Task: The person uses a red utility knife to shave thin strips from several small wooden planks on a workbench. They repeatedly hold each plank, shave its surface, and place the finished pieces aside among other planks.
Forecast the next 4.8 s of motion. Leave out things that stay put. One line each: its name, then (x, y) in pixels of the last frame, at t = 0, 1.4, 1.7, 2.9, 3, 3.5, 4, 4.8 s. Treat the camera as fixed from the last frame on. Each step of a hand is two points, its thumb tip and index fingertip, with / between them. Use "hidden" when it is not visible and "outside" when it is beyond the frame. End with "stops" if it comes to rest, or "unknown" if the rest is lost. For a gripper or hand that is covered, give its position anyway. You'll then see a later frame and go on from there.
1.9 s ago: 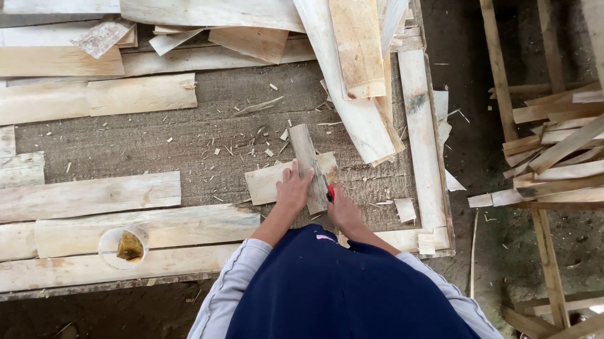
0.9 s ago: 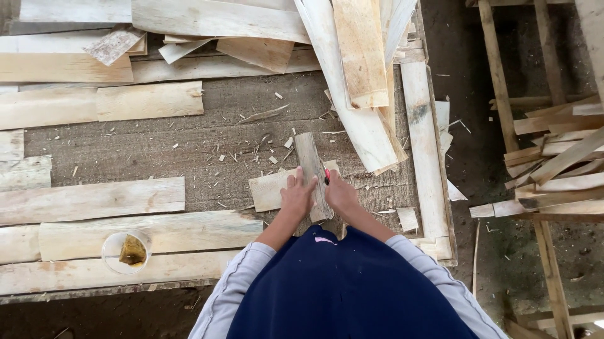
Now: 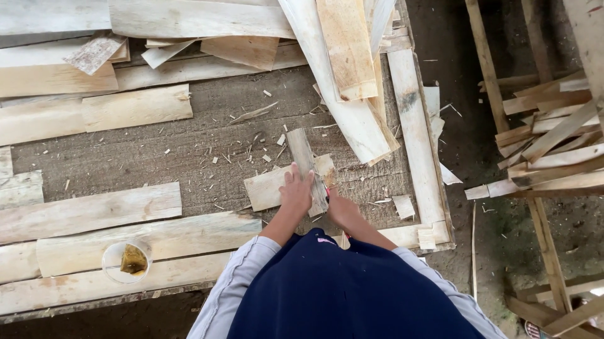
red utility knife: (328, 196) (320, 166) (320, 167) (332, 189) (328, 180) (319, 170) (329, 199) (340, 188)
left hand: (312, 198)/(310, 174) (311, 199)/(310, 175) (311, 199)/(311, 174) (311, 198)/(311, 173) (311, 199)/(311, 174) (311, 199)/(311, 173) (309, 198)/(311, 172) (292, 184)/(289, 165)
right hand: (331, 209)/(331, 204) (319, 180)/(323, 176) (320, 183)/(322, 178) (333, 199)/(334, 195) (328, 191)/(330, 188) (321, 185)/(324, 180) (329, 213)/(333, 208) (328, 201)/(337, 193)

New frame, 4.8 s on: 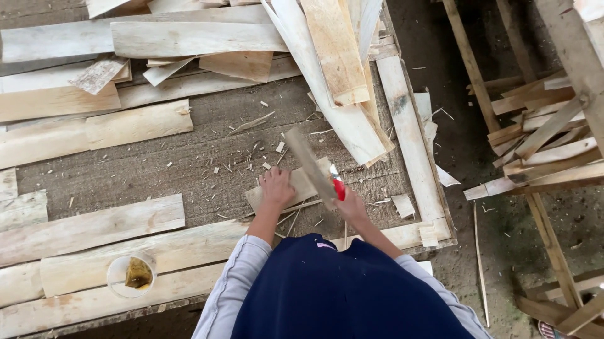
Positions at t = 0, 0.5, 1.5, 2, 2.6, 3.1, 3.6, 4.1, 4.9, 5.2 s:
red utility knife: (339, 188) (374, 199) (374, 199) (374, 199) (379, 199) (316, 195) hidden hidden hidden hidden
pale wooden veneer piece: (291, 186) (274, 176) (295, 203) (284, 196) (286, 204) (274, 206) (273, 205) (272, 205) (262, 173) (250, 177)
grey wooden guide slat: (311, 167) (343, 165) stops
left hand: (292, 189)/(288, 171) (273, 163)/(273, 161) (309, 183)/(297, 191) (285, 176)/(283, 170) (287, 185)/(292, 176) (285, 188)/(272, 171) (286, 188)/(272, 171) (284, 188)/(271, 170) (239, 165)/(240, 164) (231, 174)/(227, 171)
right hand: (328, 202)/(336, 195) (340, 175)/(347, 170) (313, 183)/(332, 170) (333, 172)/(335, 176) (374, 188)/(378, 183) (311, 193)/(315, 195) (302, 182)/(307, 184) (308, 194)/(312, 196) (306, 187)/(296, 183) (295, 189)/(293, 181)

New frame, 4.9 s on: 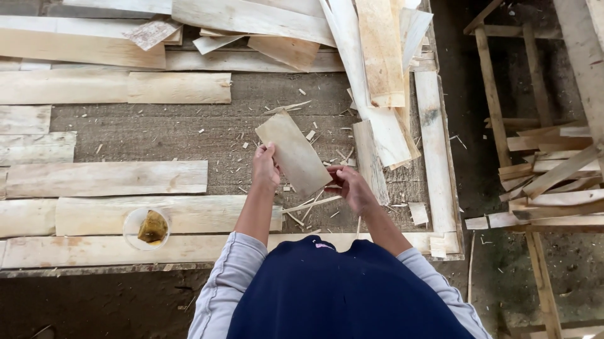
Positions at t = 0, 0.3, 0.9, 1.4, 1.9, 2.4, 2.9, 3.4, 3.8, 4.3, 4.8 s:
pale wooden veneer piece: (293, 154) (279, 157) (239, 199) (208, 181) (118, 153) (90, 135) (90, 139) (69, 138) (86, 141) (81, 140) (66, 127)
left hand: (270, 144)/(270, 143) (265, 148)/(261, 145) (257, 176)/(258, 159) (222, 201)/(215, 181) (135, 189)/(125, 170) (95, 180)/(82, 162) (92, 170)/(77, 158) (91, 166)/(77, 155) (82, 165)/(88, 158) (79, 163)/(84, 157) (74, 162)/(77, 153)
right hand: (337, 173)/(327, 168) (325, 173)/(324, 166) (285, 176)/(281, 164) (272, 167)/(275, 159) (183, 156)/(188, 149) (156, 142)/(164, 135) (156, 146)/(162, 139) (143, 148)/(151, 140) (151, 150)/(160, 144) (151, 149)/(158, 145) (140, 138)/(147, 134)

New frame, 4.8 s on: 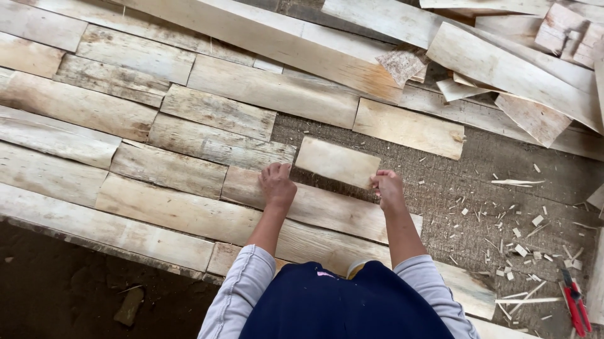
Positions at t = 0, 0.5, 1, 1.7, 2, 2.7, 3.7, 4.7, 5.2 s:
red utility knife: (575, 301) (575, 301) (575, 301) (575, 301) (575, 301) (575, 301) (575, 301) (571, 289) (494, 203)
pale wooden veneer piece: (337, 163) (312, 136) (312, 136) (310, 135) (310, 135) (320, 140) (337, 152) stops
left hand: (285, 178)/(289, 170) (290, 166)/(286, 149) (291, 164)/(286, 148) (291, 163)/(289, 147) (294, 162)/(292, 147) (293, 165)/(289, 148) (373, 217)/(379, 200) outside (479, 253)/(480, 233)
right hand: (371, 178)/(375, 175) (346, 148)/(351, 146) (344, 151)/(350, 145) (339, 153)/(347, 141) (339, 153)/(348, 141) (352, 157)/(357, 152) (400, 187)/(400, 183) (568, 301)/(579, 299) (490, 210)/(494, 203)

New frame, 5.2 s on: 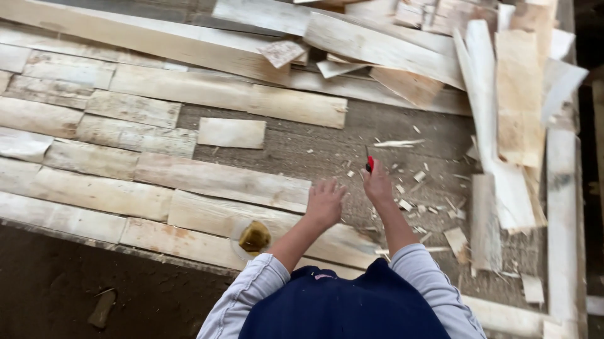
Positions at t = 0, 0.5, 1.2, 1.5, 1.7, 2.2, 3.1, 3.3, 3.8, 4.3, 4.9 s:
red utility knife: (370, 165) (312, 124) (265, 136) (255, 130) (269, 120) (342, 153) (400, 202) (385, 190) (358, 158) (357, 159) (358, 163)
pale wooden veneer piece: (231, 133) (231, 133) (228, 132) (226, 132) (229, 123) (294, 142) (347, 181) (346, 181) (345, 181) (345, 178) (346, 176)
left hand: (340, 205)/(345, 188) (282, 167)/(277, 151) (255, 157)/(250, 146) (251, 157)/(249, 149) (245, 153)/(237, 144) (272, 154)/(266, 132) (338, 191)/(336, 173) (348, 209)/(347, 182) (342, 218)/(345, 183) (342, 196)/(348, 180) (341, 193)/(347, 179)
right hand: (364, 170)/(371, 165) (308, 130)/(313, 119) (264, 142)/(263, 126) (258, 141)/(256, 123) (260, 129)/(266, 129) (327, 157)/(329, 152) (393, 195)/(397, 197) (374, 186)/(380, 184) (353, 163)/(361, 163) (356, 167)/(361, 165) (360, 174)/(362, 171)

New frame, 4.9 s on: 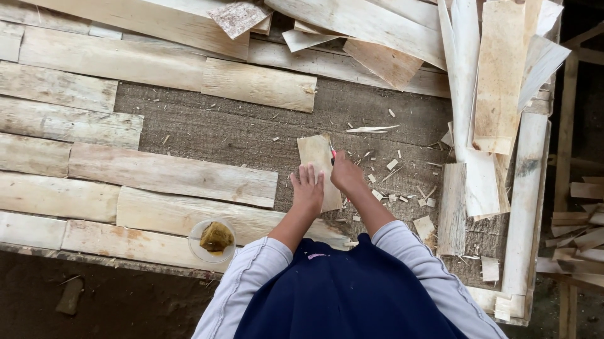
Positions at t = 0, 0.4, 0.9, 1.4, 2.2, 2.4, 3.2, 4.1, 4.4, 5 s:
red utility knife: (333, 155) (333, 158) (334, 161) (335, 167) (339, 183) (339, 187) (344, 205) (349, 224) (358, 216) (361, 198)
pale wooden veneer piece: (320, 172) (319, 173) (320, 173) (319, 173) (319, 174) (319, 174) (320, 175) (322, 174) (322, 172) (333, 170)
left hand: (315, 191)/(322, 174) (315, 192)/(322, 175) (315, 192)/(322, 176) (314, 193)/(321, 176) (314, 191)/(322, 175) (314, 191)/(323, 175) (315, 189)/(322, 175) (319, 212)/(321, 174) (324, 199)/(318, 172) (330, 181)/(317, 174)
right hand: (336, 169)/(338, 165) (337, 172)/(338, 168) (336, 176)/(338, 172) (335, 181)/(338, 178) (342, 199)/(343, 186) (341, 203)/(343, 195) (342, 226)/(346, 213) (352, 243)/(351, 235) (352, 228)/(354, 214) (351, 199)/(356, 194)

